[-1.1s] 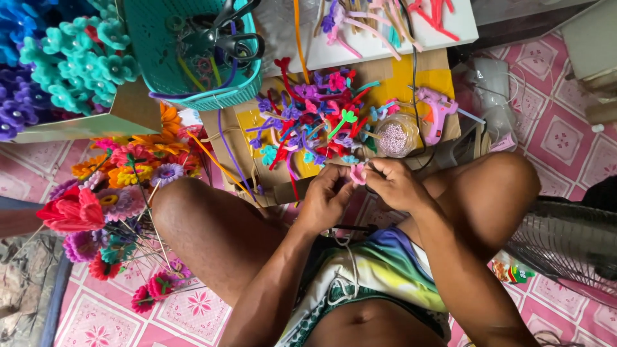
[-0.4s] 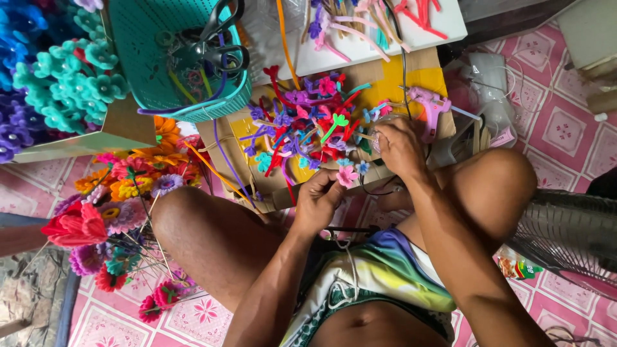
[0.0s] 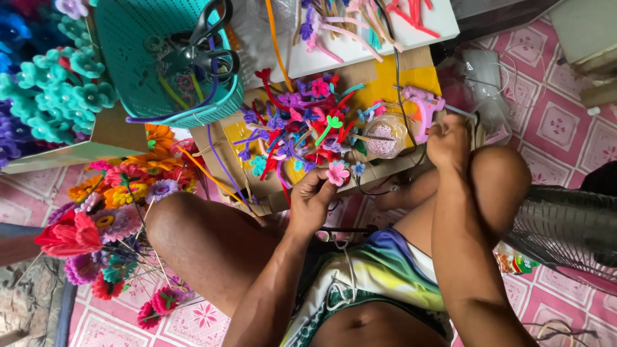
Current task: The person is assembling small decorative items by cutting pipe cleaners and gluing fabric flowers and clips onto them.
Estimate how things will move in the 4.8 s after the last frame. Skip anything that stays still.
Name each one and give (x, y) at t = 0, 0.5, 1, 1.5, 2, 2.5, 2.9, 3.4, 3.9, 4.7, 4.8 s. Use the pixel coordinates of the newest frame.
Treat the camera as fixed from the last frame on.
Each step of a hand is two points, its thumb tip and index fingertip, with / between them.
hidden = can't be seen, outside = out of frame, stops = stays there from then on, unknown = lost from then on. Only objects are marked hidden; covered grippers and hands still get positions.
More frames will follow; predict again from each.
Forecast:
small pink fabric flower: (337, 173) (332, 174) (325, 176) (323, 180) (328, 183) (328, 184) (328, 184) (329, 183) (330, 184) (327, 179) (325, 176)
pink hot glue gun: (426, 105) (439, 100) (439, 178) (387, 224) (379, 215) (379, 212) (376, 211) (393, 207) (378, 211) (445, 107) (441, 100)
left hand: (337, 182)/(339, 182) (331, 185)/(332, 184) (326, 183)/(327, 183) (323, 183)/(326, 184) (328, 186)/(330, 185) (327, 187)/(331, 186) (328, 187)/(331, 186) (328, 186)/(331, 186) (331, 187)/(334, 186) (327, 185)/(329, 185) (325, 186)/(327, 186)
right hand: (436, 124)/(442, 121) (439, 121)/(451, 116) (427, 189)/(424, 172) (379, 232)/(383, 217) (377, 229)/(381, 218) (379, 232)/(382, 221) (378, 231)/(381, 220) (387, 222)/(389, 220) (375, 223)/(376, 214) (444, 106)/(444, 108) (439, 103)/(436, 106)

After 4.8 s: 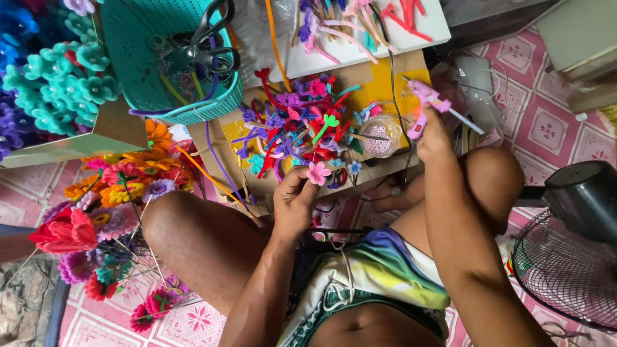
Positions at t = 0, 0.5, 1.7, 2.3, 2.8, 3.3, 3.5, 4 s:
small pink fabric flower: (318, 173) (311, 170) (316, 172) (318, 173) (328, 164) (317, 164) (326, 169) (330, 167)
metal tweezers: (370, 137) (370, 137) (376, 130) (375, 130) (369, 154) (359, 158) (353, 165) (335, 174)
left hand: (318, 183)/(320, 182) (314, 179)/(315, 178) (318, 180)/(320, 180) (319, 182)/(320, 182) (331, 170)/(331, 170) (324, 168)/(326, 170) (328, 170)/(327, 167) (328, 170)/(328, 165)
right hand: (427, 104)/(424, 108) (381, 139)/(380, 127) (389, 131)/(389, 126) (387, 132)/(386, 127) (384, 152)/(382, 150) (386, 153)/(380, 152) (377, 160)/(374, 158) (357, 167)/(358, 164)

